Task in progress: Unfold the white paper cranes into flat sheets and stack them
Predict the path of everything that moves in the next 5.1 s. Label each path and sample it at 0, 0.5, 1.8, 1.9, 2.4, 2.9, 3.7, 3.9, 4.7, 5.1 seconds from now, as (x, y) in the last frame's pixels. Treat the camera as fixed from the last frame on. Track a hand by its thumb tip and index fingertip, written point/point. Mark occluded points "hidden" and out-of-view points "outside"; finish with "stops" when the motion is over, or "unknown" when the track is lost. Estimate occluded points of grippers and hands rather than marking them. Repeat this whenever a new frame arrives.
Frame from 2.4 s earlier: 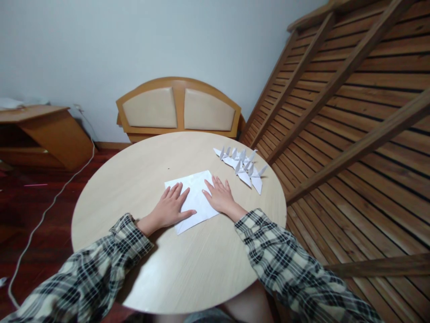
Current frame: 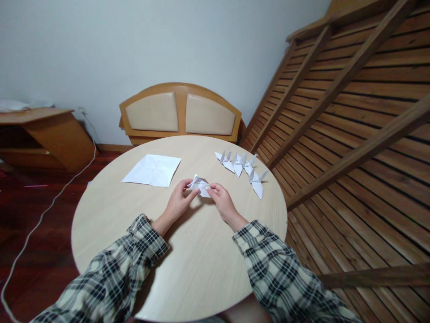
white paper crane: (200, 186) (196, 190) (201, 190) (200, 190) (200, 195) (201, 198) (195, 199) (195, 201) (203, 194) (206, 197)
left hand: (198, 189)/(195, 182) (191, 184)/(191, 189) (201, 194)/(198, 194) (200, 194)/(197, 194) (199, 192)/(193, 196) (200, 192)/(193, 194) (197, 189)/(195, 194) (198, 190)/(196, 196) (201, 194)/(198, 182) (204, 203)/(208, 187)
right hand: (206, 189)/(206, 189) (206, 188)/(204, 191) (203, 195)/(203, 196) (203, 194)/(203, 192) (202, 194)/(207, 188) (200, 194)/(202, 193) (201, 195)/(199, 185) (200, 198)/(200, 190) (206, 189)/(213, 181) (211, 185)/(208, 186)

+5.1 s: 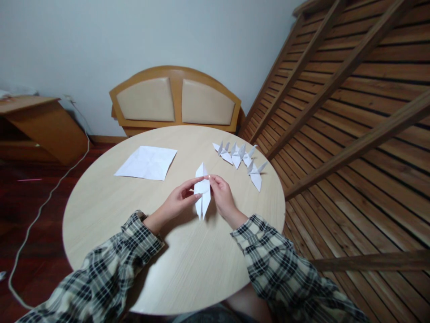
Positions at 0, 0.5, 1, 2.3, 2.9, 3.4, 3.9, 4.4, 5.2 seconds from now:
white paper crane: (202, 190) (194, 173) (189, 184) (197, 186) (199, 185) (200, 185) (201, 185) (197, 186) (196, 187)
left hand: (201, 196)/(205, 180) (194, 183)/(198, 181) (190, 180)/(187, 187) (196, 186)/(192, 190) (200, 188)/(199, 186) (201, 189)/(199, 176) (200, 189)/(197, 178) (196, 189)/(189, 174) (195, 186)/(194, 187)
right hand: (208, 178)/(205, 179) (203, 182)/(200, 176) (194, 190)/(194, 187) (198, 188)/(197, 180) (199, 185)/(202, 182) (203, 183)/(209, 172) (206, 179)/(207, 176) (204, 185)/(198, 183) (203, 189)/(196, 189)

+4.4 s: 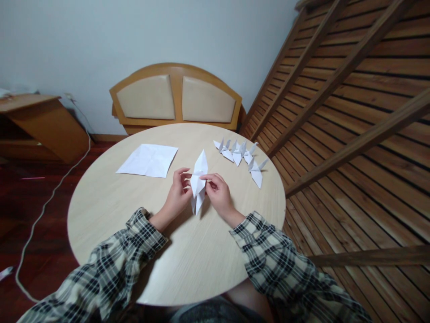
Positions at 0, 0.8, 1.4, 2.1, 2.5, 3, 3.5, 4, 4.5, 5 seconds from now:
white paper crane: (199, 183) (198, 184) (199, 191) (203, 193) (200, 189) (196, 185) (196, 185) (202, 181) (196, 179) (194, 181)
left hand: (197, 187)/(191, 172) (197, 183)/(195, 184) (198, 183)/(198, 189) (205, 193)/(203, 187) (195, 184)/(193, 190) (190, 180)/(186, 188) (189, 179)/(186, 188) (185, 176)/(180, 172) (198, 183)/(195, 174) (195, 180)/(194, 175)
right hand: (205, 182)/(199, 180) (205, 186)/(198, 186) (206, 177)/(207, 185) (210, 176)/(208, 181) (210, 176)/(207, 179) (198, 188)/(211, 173) (203, 180)/(202, 180) (207, 177)/(209, 179) (203, 186)/(197, 180) (203, 183)/(204, 177)

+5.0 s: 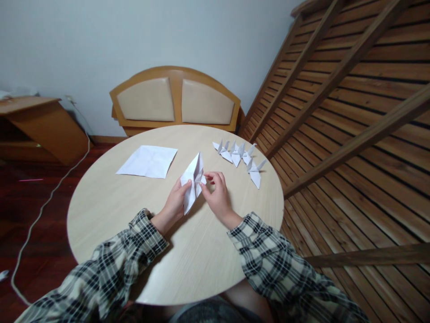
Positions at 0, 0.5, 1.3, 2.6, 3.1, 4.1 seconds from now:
left hand: (194, 180)/(193, 175) (195, 183)/(194, 175) (193, 181)/(196, 179) (197, 186)/(194, 176) (190, 179)/(190, 178) (194, 179)/(190, 185)

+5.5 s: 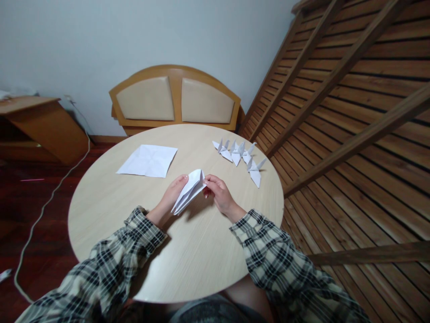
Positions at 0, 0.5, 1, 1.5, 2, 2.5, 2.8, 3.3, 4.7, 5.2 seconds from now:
white paper crane: (190, 189) (184, 192) (192, 189) (192, 184) (200, 177) (200, 179) (195, 177) (196, 173) (200, 168) (201, 168)
right hand: (202, 181)/(202, 185) (199, 184)/(198, 188) (200, 184)/(197, 182) (203, 185)/(201, 173) (202, 184)/(204, 176) (202, 183)/(203, 178) (201, 184)/(204, 175) (209, 178)/(207, 168) unknown

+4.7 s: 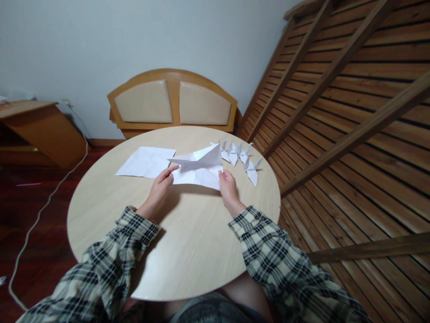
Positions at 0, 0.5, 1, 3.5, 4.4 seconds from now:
white paper crane: (198, 168) (199, 168) (194, 165) (127, 163) (126, 165)
left hand: (175, 176)/(178, 169) (180, 177)/(179, 170) (170, 172)/(170, 177) (117, 167)/(103, 170) (200, 193)/(197, 176)

